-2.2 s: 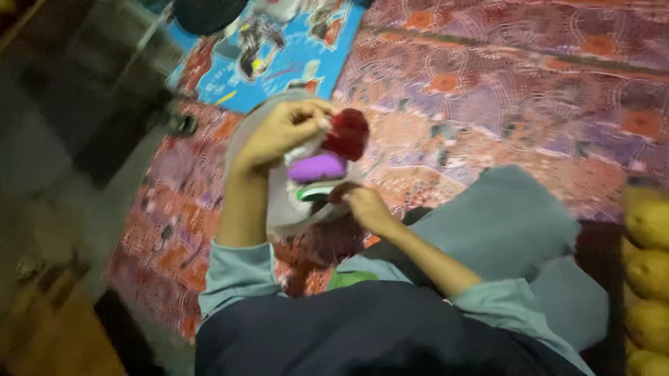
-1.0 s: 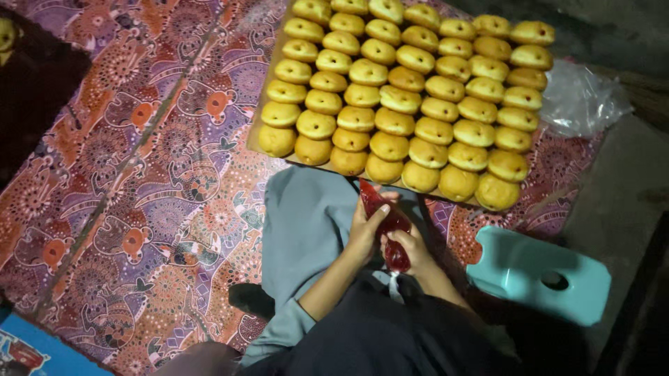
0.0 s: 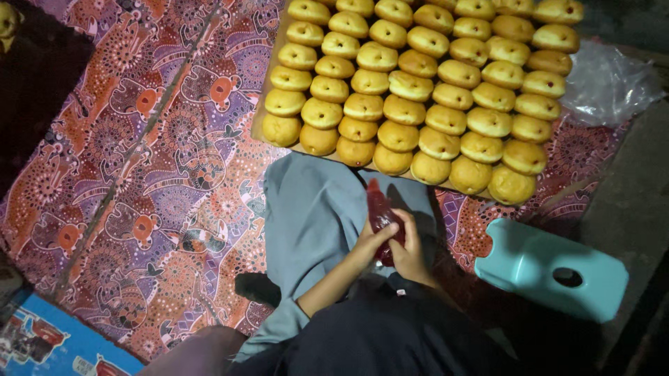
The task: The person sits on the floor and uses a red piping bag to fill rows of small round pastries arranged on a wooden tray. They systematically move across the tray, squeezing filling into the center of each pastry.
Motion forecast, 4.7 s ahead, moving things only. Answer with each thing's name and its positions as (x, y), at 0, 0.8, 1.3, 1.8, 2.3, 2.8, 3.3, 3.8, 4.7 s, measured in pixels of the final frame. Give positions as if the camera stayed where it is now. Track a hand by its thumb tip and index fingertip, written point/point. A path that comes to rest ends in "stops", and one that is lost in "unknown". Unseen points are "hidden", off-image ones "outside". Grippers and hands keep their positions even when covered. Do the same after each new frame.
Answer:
red piping bag: (384, 222) (393, 193) (399, 198) (397, 196) (394, 195) (393, 196) (394, 195) (396, 191) (396, 165)
left hand: (395, 224)/(386, 197) (402, 231)/(381, 201) (411, 238)/(414, 227) (411, 237)/(414, 229) (410, 236)/(414, 229) (410, 229)/(415, 225) (411, 229)/(416, 226) (414, 225)/(419, 222) (411, 187)/(418, 186)
right hand: (391, 238)/(393, 212) (386, 172)/(388, 159) (382, 172)/(395, 158) (382, 170)/(389, 151) (376, 168)/(383, 149) (375, 161)/(380, 145) (379, 161)/(384, 147) (382, 157)/(388, 143) (375, 125)/(380, 115)

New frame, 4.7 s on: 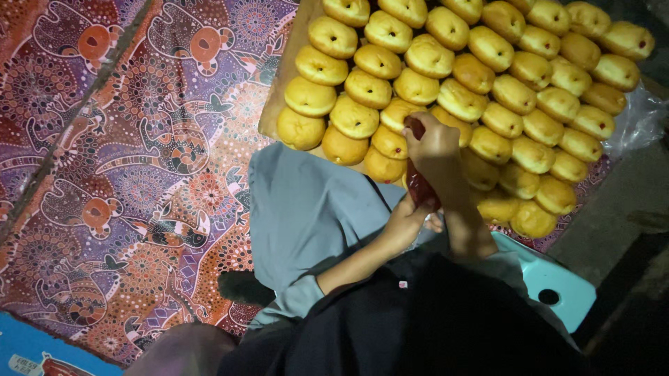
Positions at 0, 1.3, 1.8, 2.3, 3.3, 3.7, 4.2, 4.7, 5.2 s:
red piping bag: (419, 175) (430, 171) (443, 149) (432, 130) (440, 131) (443, 130) (459, 111) (469, 94) (463, 97)
left hand: (432, 200)/(437, 197) (422, 165)/(432, 169) (436, 130)/(451, 138) (420, 113)/(440, 128) (431, 113)/(445, 127) (441, 120)/(449, 128) (469, 122)/(460, 123) (483, 101)/(484, 97) (477, 101)/(481, 105)
right hand: (404, 128)/(411, 116) (424, 131)/(427, 119) (436, 104)/(438, 91) (416, 83)/(418, 76) (434, 85)/(431, 82) (438, 87)/(436, 77) (440, 74)/(437, 62) (439, 51)/(447, 56) (435, 53)/(450, 54)

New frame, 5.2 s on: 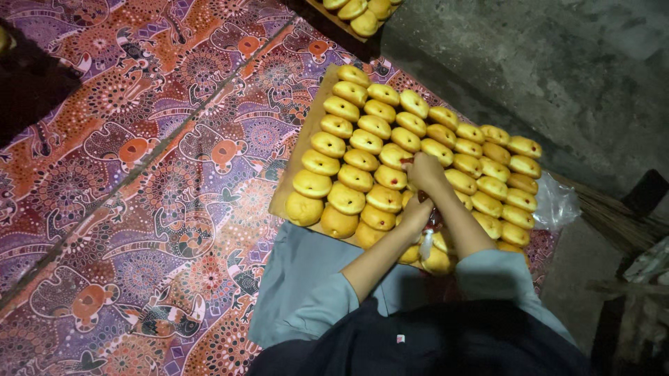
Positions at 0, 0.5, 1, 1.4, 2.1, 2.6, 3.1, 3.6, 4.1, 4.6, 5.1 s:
red piping bag: (426, 194) (425, 196) (428, 194) (433, 180) (428, 174) (430, 172) (444, 161) (456, 157) (454, 149) (449, 150) (442, 159)
left hand: (437, 196)/(440, 199) (435, 198)/(438, 203) (438, 196)/(441, 198) (443, 183)/(444, 187) (436, 175)/(440, 175) (440, 174)/(442, 175) (446, 173)/(445, 163) (456, 177)/(444, 175) (460, 180)/(454, 180) (462, 167)/(459, 166) (463, 164)/(454, 156)
right hand: (403, 166)/(413, 167) (405, 164)/(415, 163) (409, 160)/(415, 159) (416, 145)/(417, 146) (410, 139)/(419, 146) (414, 138)/(417, 144) (441, 142)/(440, 138) (458, 140)/(464, 131) (450, 131)/(450, 116) (421, 128)/(419, 124) (416, 128)/(422, 125)

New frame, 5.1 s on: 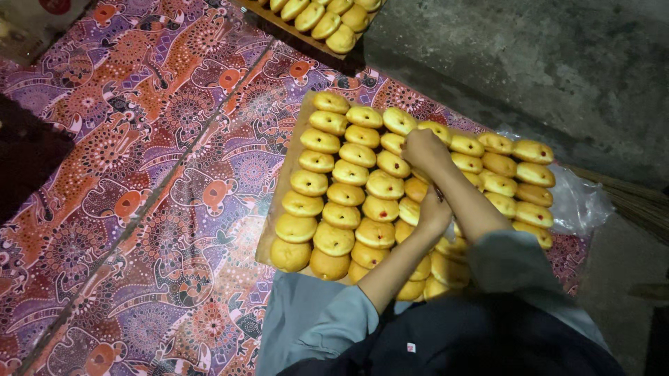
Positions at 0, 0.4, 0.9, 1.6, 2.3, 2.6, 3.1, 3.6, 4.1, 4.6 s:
red piping bag: (435, 184) (438, 184) (444, 158) (432, 159) (432, 179) (357, 292) (285, 328) (282, 320) (281, 310) (279, 313)
left hand: (456, 191)/(447, 181) (456, 193)/(452, 188) (455, 175)/(455, 172) (446, 167)/(448, 169) (445, 202)/(443, 197) (368, 310)/(369, 302) (288, 363)/(290, 348) (278, 350)/(278, 341) (278, 339)/(277, 333) (277, 341)/(276, 335)
right hand: (404, 152)/(411, 148) (409, 151)/(411, 146) (413, 132)/(413, 122) (409, 126)/(410, 121) (407, 141)/(407, 136) (353, 246)/(350, 244) (295, 292)/(290, 289) (300, 282)/(295, 284) (301, 272)/(293, 277) (300, 274)/(291, 277)

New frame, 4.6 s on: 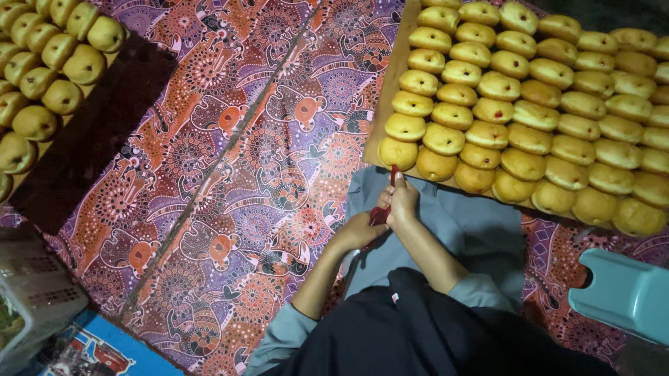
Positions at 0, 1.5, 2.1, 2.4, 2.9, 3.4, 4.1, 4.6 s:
red piping bag: (383, 207) (432, 176) (431, 170) (434, 169) (448, 145) (455, 137) (445, 140) (436, 132)
left hand: (387, 228)/(382, 225) (453, 192)/(452, 194) (451, 193)/(451, 193) (451, 192)/(450, 189) (444, 175)/(448, 171) (455, 168)/(455, 167) (463, 171)/(462, 165) (464, 163)/(465, 159)
right hand: (399, 173)/(390, 176) (415, 139)/(427, 136) (415, 137)/(429, 132) (419, 137)/(431, 130) (438, 144)/(447, 117) (441, 128)/(451, 108) (425, 128)/(436, 113) (418, 121)/(433, 110)

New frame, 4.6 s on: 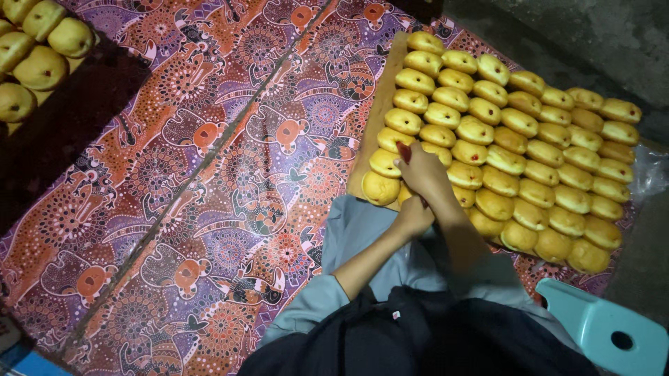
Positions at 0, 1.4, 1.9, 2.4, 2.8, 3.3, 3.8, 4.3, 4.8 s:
red piping bag: (412, 172) (439, 169) (431, 159) (429, 157) (432, 159) (438, 131) (432, 129) (444, 128) (436, 111)
left hand: (436, 204)/(436, 199) (454, 197)/(456, 203) (447, 178)/(450, 177) (445, 175)/(450, 175) (448, 175)/(449, 177) (454, 147)/(452, 159) (447, 143)/(447, 150) (456, 142)/(455, 147) (448, 121)/(448, 126)
right hand: (396, 162)/(411, 152) (417, 148)/(424, 138) (408, 125)/(412, 122) (409, 123)/(416, 121) (413, 122)/(421, 121) (421, 95)/(428, 95) (417, 95)/(424, 94) (429, 87)/(434, 89) (420, 71)/(428, 73)

